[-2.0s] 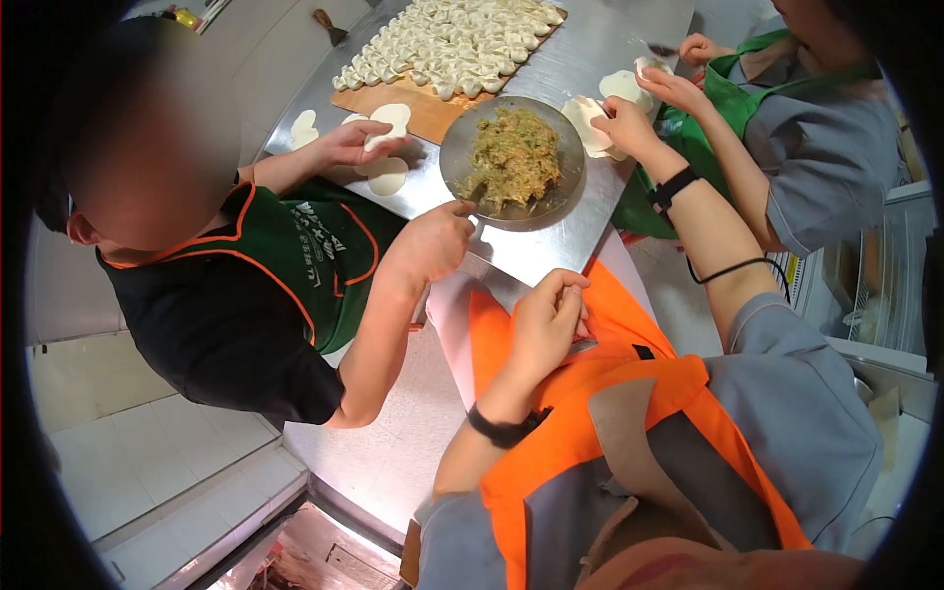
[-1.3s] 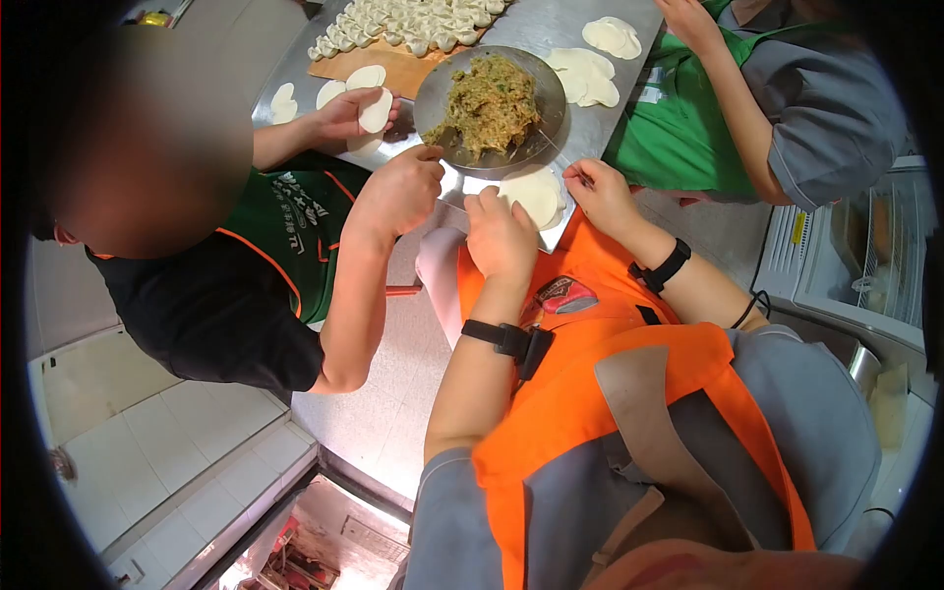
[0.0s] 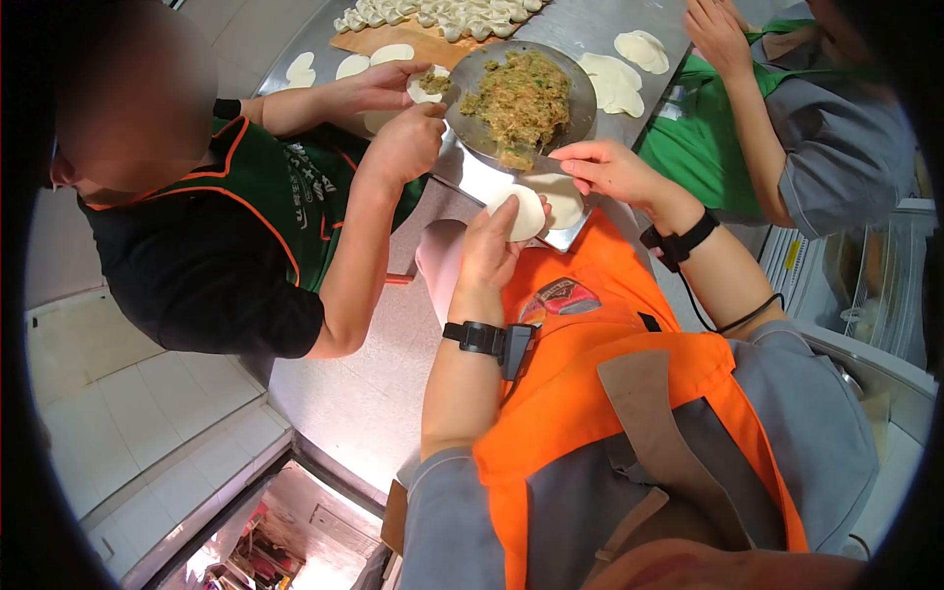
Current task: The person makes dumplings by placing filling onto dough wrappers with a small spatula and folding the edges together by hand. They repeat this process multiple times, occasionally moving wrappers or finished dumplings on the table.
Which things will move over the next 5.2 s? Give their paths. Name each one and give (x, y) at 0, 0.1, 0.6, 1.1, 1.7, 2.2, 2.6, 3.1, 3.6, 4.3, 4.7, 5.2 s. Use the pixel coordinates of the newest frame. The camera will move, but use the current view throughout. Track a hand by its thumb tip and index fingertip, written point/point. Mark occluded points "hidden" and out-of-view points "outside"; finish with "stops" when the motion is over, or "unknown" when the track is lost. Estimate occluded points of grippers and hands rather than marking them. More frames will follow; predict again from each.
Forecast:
small metal spatula: (540, 158) (538, 161) (536, 170) (544, 162) (569, 145) (631, 155) (643, 164) (583, 254) (631, 164) (507, 2) (533, 24) (563, 52)
round dumpling wrapper: (516, 212) (511, 199) (511, 161) (500, 174) (555, 200) (564, 223) (607, 267) (607, 314) (586, 241) (518, 36) (478, 42) hidden
left hand: (508, 196)/(525, 189) (495, 188)/(515, 180) (479, 159)/(516, 141) (470, 167)/(502, 145) (561, 199)/(564, 186) (575, 215)/(577, 181) (593, 234)/(636, 232) (588, 286)/(611, 257) (592, 256)/(572, 224) (527, 196)/(523, 189) (544, 198)/(534, 171) (547, 190)/(540, 189)
right hand: (563, 165)/(549, 163) (566, 172)/(549, 168) (578, 191)/(559, 182) (585, 191)/(578, 177) (576, 180)/(573, 168) (588, 202)/(593, 194) (609, 235)/(609, 212) (600, 271)/(594, 257) (604, 223)/(600, 221) (528, 28)/(531, 28) (480, 36)/(482, 32) (580, 80)/(582, 89)

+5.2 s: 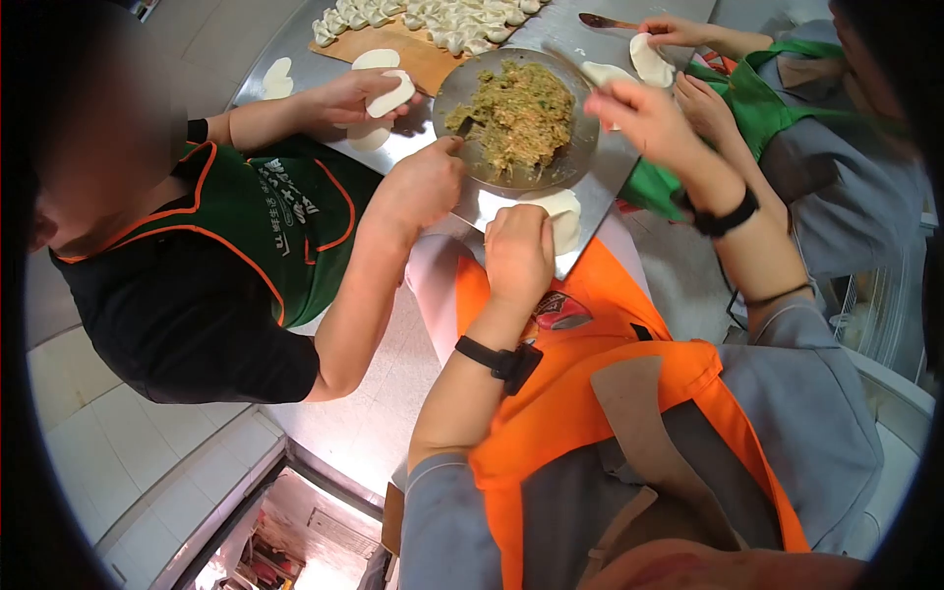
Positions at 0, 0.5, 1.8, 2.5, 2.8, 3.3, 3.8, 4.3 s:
small metal spatula: (572, 71) (559, 208) (542, 185) (546, 239) (549, 249) (647, 194) (663, 302) (600, 324)
round dumpling wrapper: hidden (550, 225) (514, 228) (507, 215) (544, 230) (570, 290) (613, 330) (617, 395)
left hand: (548, 222)/(542, 221) (543, 224)/(544, 228) (485, 211)/(515, 204) (470, 207)/(511, 184) (508, 219)/(541, 206) (610, 294)/(583, 260) (608, 318)/(628, 282) (605, 357)/(633, 352)
right hand: (591, 105)/(590, 113) (560, 241)/(559, 234) (571, 192)/(554, 182) (587, 251)/(580, 255) (587, 247)/(583, 239) (605, 264)/(596, 245) (623, 309)/(628, 298) (613, 364)/(604, 334)

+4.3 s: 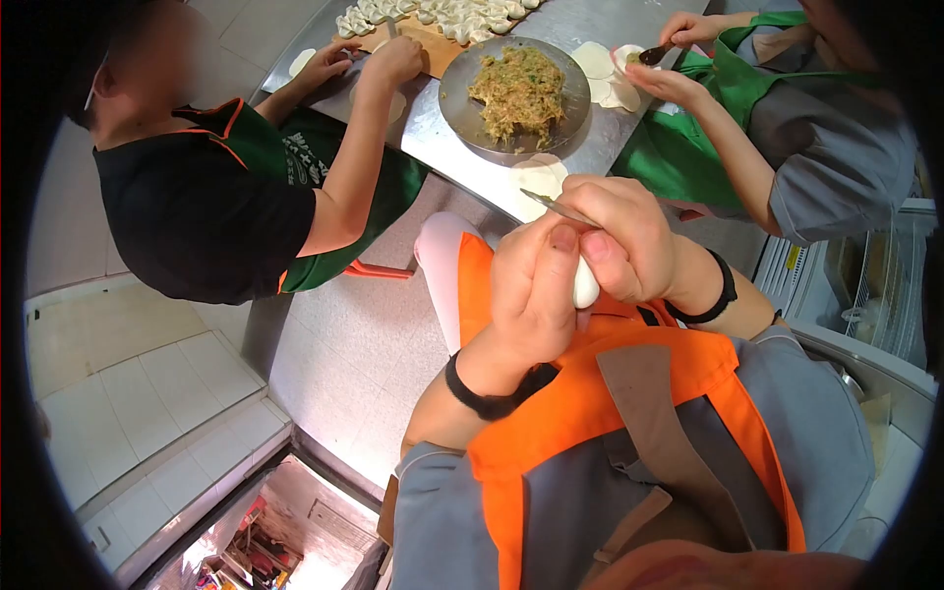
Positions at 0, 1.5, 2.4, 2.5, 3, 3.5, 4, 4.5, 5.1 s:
small metal spatula: (559, 208) (543, 35) outside outside (552, 166) (590, 159) (552, 135) (537, 151) (531, 186)
stack of dough wrappers: (540, 178) (540, 178) (540, 178) (540, 178) (540, 178) (582, 178) (534, 169) stops
round dumpling wrapper: (584, 282) (526, 89) hidden hidden hidden hidden hidden hidden hidden
round dumpling wrapper: hidden hidden hidden hidden (538, 186) (544, 183) (558, 193) (516, 187) (496, 175)
left hand: (563, 231)/(598, 242) (515, 153)/(516, 144) (524, 179)/(510, 171) (520, 173)/(508, 170) (534, 180)/(532, 186) (533, 184)/(530, 184) (560, 190)/(558, 183) (493, 174)/(518, 166) (463, 169)/(498, 151)
right hand: (575, 246)/(567, 222) (533, 70)/(533, 74) outside (499, 9)/(498, 8) (551, 189)/(552, 191) (583, 167)/(585, 174) (586, 149)/(577, 141) (568, 156)/(553, 152) (566, 193)/(551, 191)

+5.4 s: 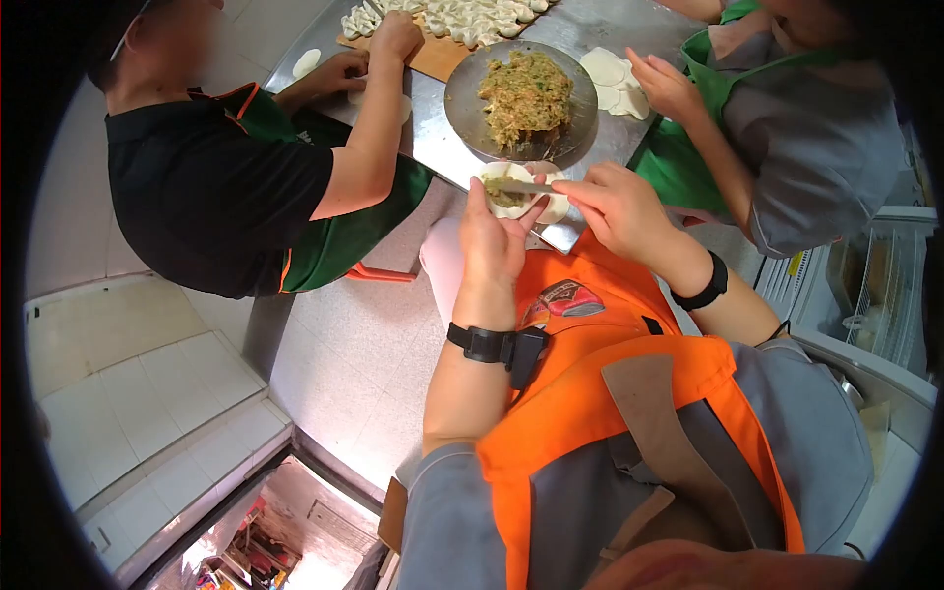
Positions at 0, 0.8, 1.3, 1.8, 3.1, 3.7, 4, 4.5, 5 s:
small metal spatula: (527, 187) (550, 174) (594, 157) (562, 227) (480, 78) (428, 2) outside (550, 159) (572, 150)
round dumpling wrapper: (506, 189) (540, 206) (540, 224) (583, 281) (511, 124) (422, 16) hidden hidden hidden
round dumpling wrapper: hidden hidden hidden hidden hidden hidden hidden (543, 181) (526, 198)
left hand: (476, 179)/(507, 165) (526, 198)/(557, 191) (556, 217)/(551, 188) (566, 234)/(611, 249) (504, 156)/(510, 147) (537, 192)/(520, 174) (525, 180)/(513, 176) (544, 186)/(550, 188) (511, 191)/(515, 188)
right hand: (579, 202)/(562, 188) (570, 189)/(568, 182) (571, 205)/(572, 202) (576, 257)/(552, 212) (513, 107)/(520, 109) (414, 17)/(419, 12) outside (555, 186)/(562, 193) (576, 174)/(583, 178)

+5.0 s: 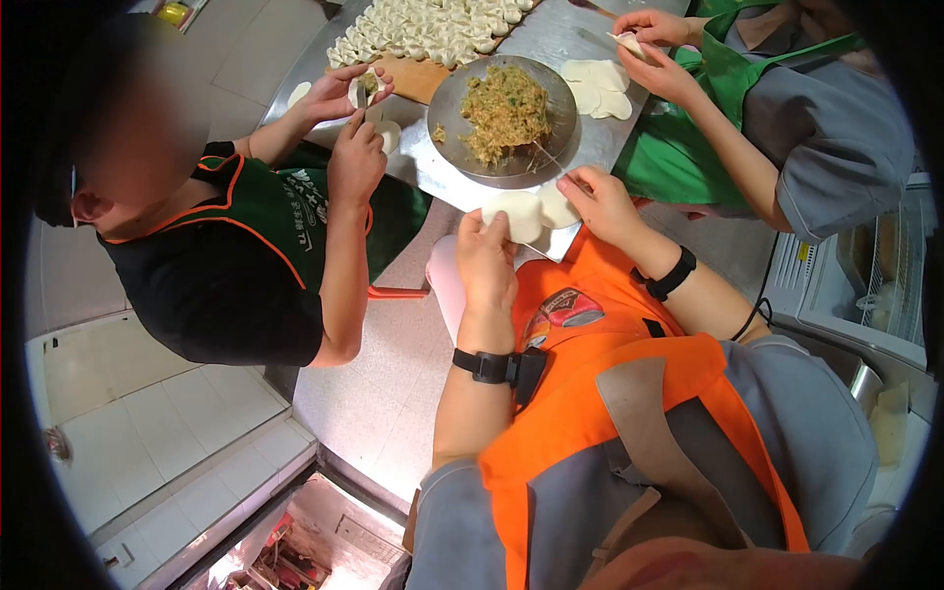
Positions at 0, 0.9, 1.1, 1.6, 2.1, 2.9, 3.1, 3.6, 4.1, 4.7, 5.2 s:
small metal spatula: (555, 161) (493, 184) (512, 161) (504, 207) (498, 205) (557, 137) (562, 161) (577, 233) (517, 262) (535, 157) (464, 123)
round dumpling wrapper: (512, 215) (489, 193) (483, 194) (485, 201) (477, 206) (514, 236) (514, 242) (545, 265) (552, 323) (521, 233) (486, 184)
left hand: (495, 210)/(500, 207) (458, 166)/(482, 166) (456, 173)/(483, 169) (455, 192)/(486, 178) (443, 197)/(475, 177) (535, 235)/(519, 211) (544, 246)/(521, 210) (523, 247)/(570, 235) (520, 285)/(558, 270) (512, 246)/(505, 230) (466, 195)/(476, 183)
right hand: (561, 185)/(569, 188) (524, 194)/(510, 184) (533, 176)/(518, 165) (540, 222)/(524, 213) (557, 225)/(539, 208) (540, 206)/(533, 195) (543, 219)/(541, 212) (553, 246)/(561, 231) (537, 286)/(534, 270) (533, 210)/(527, 209) (476, 158)/(489, 155)

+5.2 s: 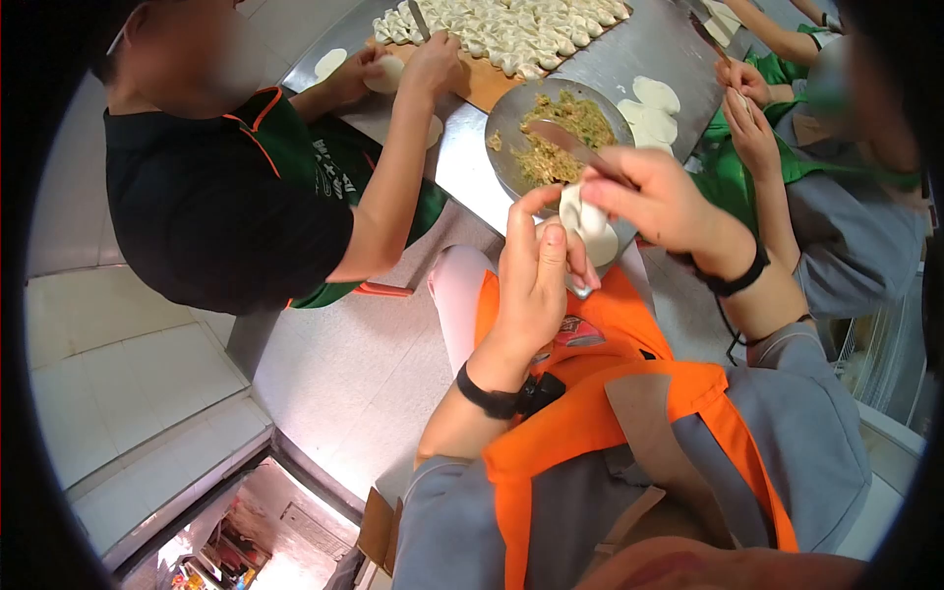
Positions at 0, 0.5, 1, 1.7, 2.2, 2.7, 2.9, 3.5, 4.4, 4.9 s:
small metal spatula: (578, 150) (562, 72) (549, 25) (605, 216) (565, 181) (577, 189) (572, 193) (572, 199) (570, 235) (595, 209)
round dumpling wrapper: (586, 220) (477, 48) hidden hidden hidden hidden hidden hidden hidden hidden
round dumpling wrapper: (600, 235) (600, 235) (600, 235) (606, 282) (544, 232) (539, 218) (544, 219) (543, 216) (531, 224) (586, 250)
left hand: (559, 224)/(565, 212) (587, 242)/(574, 218) (598, 238)/(593, 235) (618, 269)/(616, 270) (526, 212)/(546, 206) (517, 187)/(536, 191) (523, 187)/(543, 195) (524, 189)/(542, 191) (507, 215)/(537, 203) (588, 245)/(609, 242)
right hand: (588, 192)/(590, 190) (479, 46)/(482, 42) (561, 44)/(567, 48) (618, 241)/(616, 235) (589, 205)/(579, 187) (608, 213)/(598, 198) (601, 209)/(591, 197) (603, 214)/(596, 204) (620, 261)/(610, 246) (621, 248)/(622, 239)

